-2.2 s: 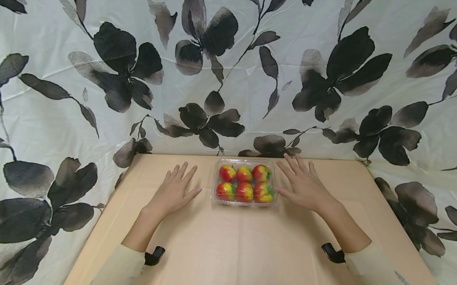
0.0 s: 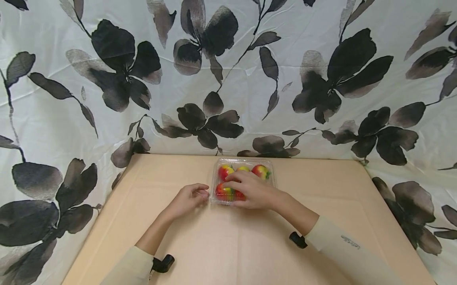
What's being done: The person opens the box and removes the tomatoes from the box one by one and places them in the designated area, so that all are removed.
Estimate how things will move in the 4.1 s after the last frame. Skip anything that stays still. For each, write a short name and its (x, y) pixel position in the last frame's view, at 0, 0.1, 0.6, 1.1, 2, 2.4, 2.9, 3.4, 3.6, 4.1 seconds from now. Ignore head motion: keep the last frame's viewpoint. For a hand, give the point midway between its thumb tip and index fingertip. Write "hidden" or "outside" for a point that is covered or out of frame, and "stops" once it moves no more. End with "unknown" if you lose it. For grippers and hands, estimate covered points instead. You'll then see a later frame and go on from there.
left hand: (206, 193) (207, 195) (208, 199) (207, 200) stops
right hand: (225, 198) (224, 199) (218, 204) (214, 205) (213, 205) (212, 205) (213, 203) stops

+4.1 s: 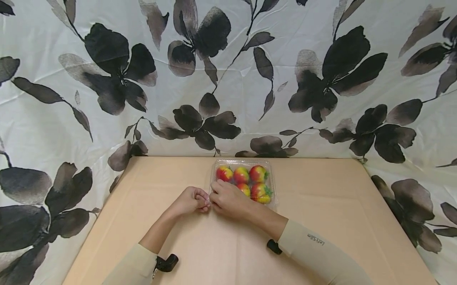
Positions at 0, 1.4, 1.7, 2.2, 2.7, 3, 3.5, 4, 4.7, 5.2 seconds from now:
left hand: (206, 204) (202, 206) (201, 207) (204, 205) (206, 204) (206, 203) (199, 200) (198, 192) (209, 189) (226, 193)
right hand: (211, 202) (209, 204) (209, 205) (208, 204) (211, 205) (213, 207) (221, 208) (236, 202) (262, 197) (275, 196)

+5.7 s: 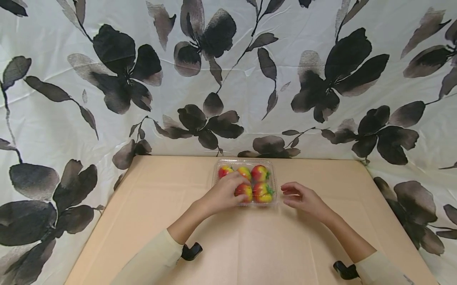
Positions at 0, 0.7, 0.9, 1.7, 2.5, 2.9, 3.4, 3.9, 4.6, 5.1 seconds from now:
left hand: (247, 193) (265, 200) (268, 203) (273, 207) (275, 209) (277, 208) (274, 206) (274, 203) stops
right hand: (282, 196) (279, 205) (278, 206) (277, 208) stops

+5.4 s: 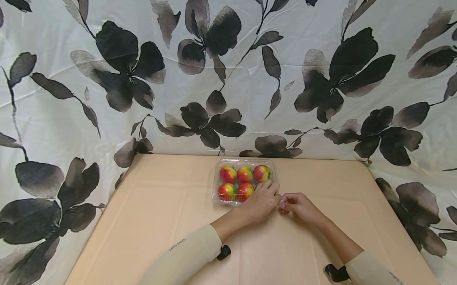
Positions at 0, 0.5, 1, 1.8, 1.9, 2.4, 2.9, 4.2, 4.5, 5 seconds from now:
clear plastic hinged box lid: (246, 181) (245, 182) (247, 179) (247, 169) (247, 167) (248, 161) (249, 153) (248, 141) (247, 140) (248, 137)
left hand: (279, 201) (278, 203) (279, 198) (273, 186) (271, 184) (259, 171) (244, 157) (228, 129) (226, 128) (224, 129)

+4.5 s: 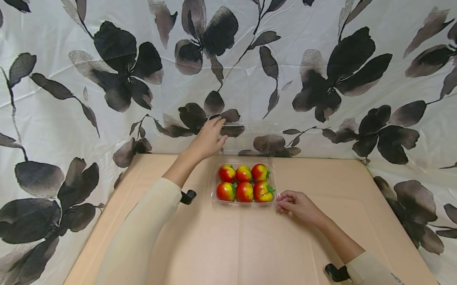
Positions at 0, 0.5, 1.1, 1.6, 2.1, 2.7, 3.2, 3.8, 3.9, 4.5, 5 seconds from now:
left hand: (224, 128) (222, 129) (220, 131) (220, 139) (221, 153) (216, 174) (212, 181) (210, 187) (210, 188) (212, 191) (213, 194)
right hand: (278, 205) (278, 204) (283, 201) (286, 192) (281, 185) (276, 184) (271, 186) (264, 192) (263, 192) (260, 196) (257, 198)

